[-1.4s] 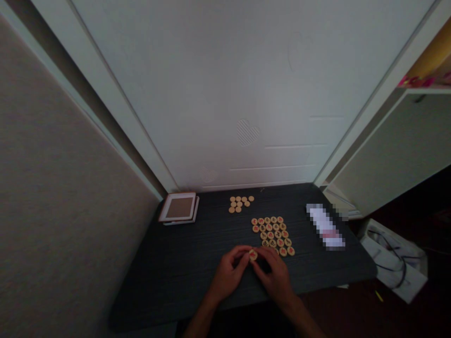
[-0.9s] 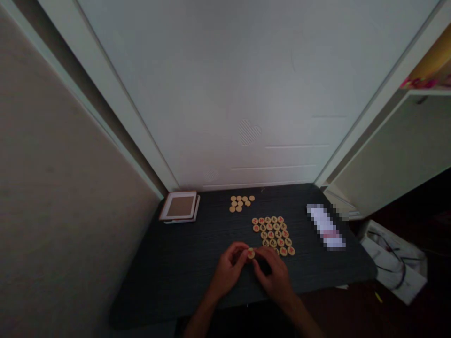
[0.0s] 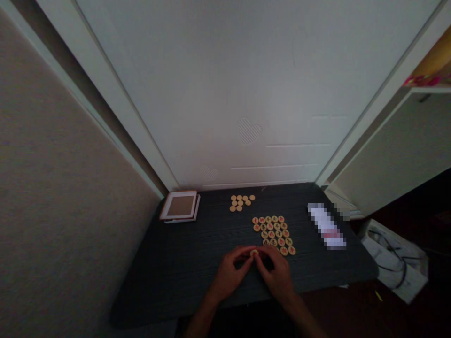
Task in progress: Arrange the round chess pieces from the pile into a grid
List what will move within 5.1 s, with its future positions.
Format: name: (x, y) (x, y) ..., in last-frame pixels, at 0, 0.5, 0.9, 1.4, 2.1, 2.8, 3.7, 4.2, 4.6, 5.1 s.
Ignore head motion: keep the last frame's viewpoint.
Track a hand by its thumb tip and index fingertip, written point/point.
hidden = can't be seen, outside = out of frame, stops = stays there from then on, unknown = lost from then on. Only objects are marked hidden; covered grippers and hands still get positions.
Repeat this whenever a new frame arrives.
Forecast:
round wooden chess piece, red character: (254, 253) (254, 253) (254, 252) (250, 253) (252, 253) (252, 258) (255, 255) (257, 246) (257, 237) (258, 238)
left hand: (255, 259)/(258, 249) (257, 260)/(259, 252) (255, 257)/(257, 248) (253, 255)/(253, 250) (252, 255)/(255, 248) (251, 254)/(253, 254) (255, 257)/(254, 252) (259, 247)/(257, 244) (260, 238)/(259, 235) (259, 238)/(259, 235)
right hand: (258, 257)/(255, 252) (259, 256)/(257, 253) (260, 256)/(256, 251) (256, 262)/(252, 255) (255, 261)/(253, 252) (254, 264)/(251, 255) (257, 263)/(253, 253) (273, 259)/(269, 248) (300, 242)/(297, 234) (297, 240)/(295, 233)

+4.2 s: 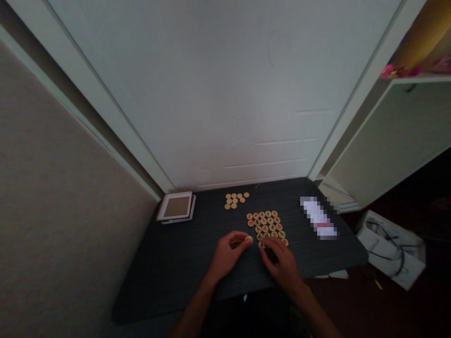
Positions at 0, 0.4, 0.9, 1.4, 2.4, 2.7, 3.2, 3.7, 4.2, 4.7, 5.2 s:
round wooden chess piece, red character: (249, 240) (249, 232) stops
round wooden chess piece, dark character: (246, 194) (246, 194) (246, 194) (246, 194) (246, 194) (246, 194) (246, 194) (247, 194) (252, 194) (250, 213) (248, 241)
left hand: (250, 241)/(249, 238) (252, 233)/(251, 230) (252, 233)/(252, 230) (251, 238)/(256, 234) (251, 235)/(254, 232) (251, 234)/(253, 230) (247, 201)/(250, 195) (246, 199)/(251, 195) (254, 196)/(256, 194) (265, 233)/(274, 230) (247, 244)/(252, 239)
right hand: (264, 251)/(261, 242) (291, 234)/(288, 227) (288, 232)/(287, 226) (288, 232)/(287, 227) (288, 233)/(287, 227) (289, 232)/(287, 227) (289, 232)/(287, 227) (290, 231)/(287, 226) (289, 231)/(286, 227) (291, 232)/(288, 228) (266, 251)/(259, 243)

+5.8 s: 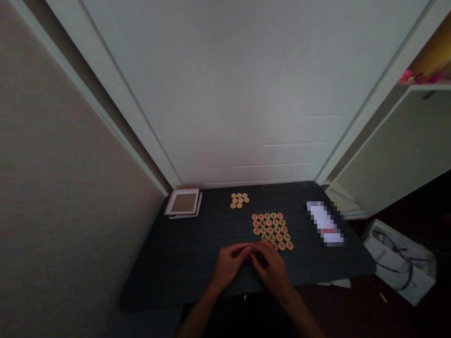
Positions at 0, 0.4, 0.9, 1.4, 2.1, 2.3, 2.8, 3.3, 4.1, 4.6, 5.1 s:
round wooden chess piece, dark character: (253, 245) (252, 249) (252, 249) (252, 252) (255, 252) (256, 252) (255, 250) (254, 252) stops
left hand: (251, 248)/(253, 245) (255, 252)/(253, 248) (256, 253)/(254, 251) (251, 248)/(254, 248) (255, 252)/(256, 251) (254, 253)/(258, 252) (253, 253)/(255, 250) (255, 258)/(257, 252) (257, 259)/(259, 249) stops
right hand: (254, 255)/(250, 247) (254, 257)/(251, 249) (254, 258)/(251, 249) (253, 258)/(250, 244) (256, 259)/(254, 253) (257, 257)/(257, 256) stops

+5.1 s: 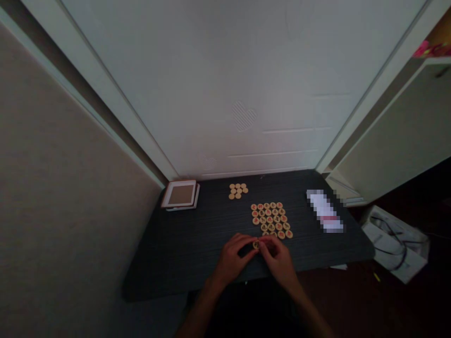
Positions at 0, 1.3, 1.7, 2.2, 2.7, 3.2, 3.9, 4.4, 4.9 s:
round wooden chess piece, dark character: (256, 244) (257, 244) (257, 242) (254, 242) (257, 241) (257, 241) (253, 228) (253, 230) (257, 229)
left hand: (257, 251)/(259, 241) (257, 242)/(257, 240) (255, 244)/(257, 238) (258, 246)/(256, 240) (255, 240)/(258, 238) (259, 244)/(259, 238) (254, 231)/(255, 228) (253, 236)/(255, 230) (257, 234)/(258, 231)
right hand: (260, 244)/(258, 243) (256, 251)/(256, 240) (258, 249)/(257, 238) (258, 250)/(255, 239) (259, 249)/(257, 238) (260, 249)/(257, 238) (294, 227)/(293, 220) stops

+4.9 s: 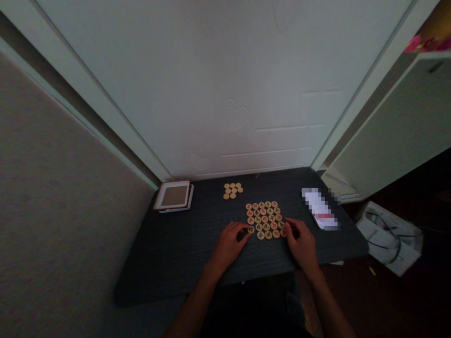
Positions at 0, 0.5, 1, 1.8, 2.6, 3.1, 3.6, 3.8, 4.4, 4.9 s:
left hand: (251, 235)/(252, 231) (251, 234)/(253, 230) (252, 233)/(253, 230) (251, 234)/(252, 230) (249, 236)/(249, 231) (259, 243)/(261, 239) (252, 235)/(254, 232) (239, 212)/(240, 210) (223, 191)/(228, 186) (222, 189)/(224, 186)

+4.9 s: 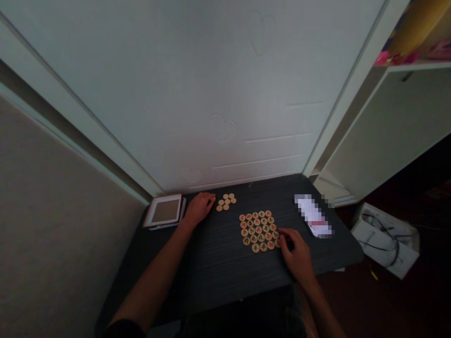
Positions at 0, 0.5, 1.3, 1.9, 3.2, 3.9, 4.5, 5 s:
round wooden chess piece, dark character: (213, 198) (223, 231) (236, 268) (236, 262) stops
left hand: (215, 201)/(217, 198) (224, 235)/(229, 228) (243, 272)/(243, 262) (241, 263)/(243, 263) (241, 263)/(244, 265) (241, 264)/(242, 259) (239, 262)/(242, 258) (239, 265)/(241, 255)
right hand: (283, 238)/(280, 231) (275, 251)/(270, 244) (243, 272)/(236, 265) (241, 270)/(237, 260) (240, 271)/(237, 258) (243, 270)/(236, 256) stops

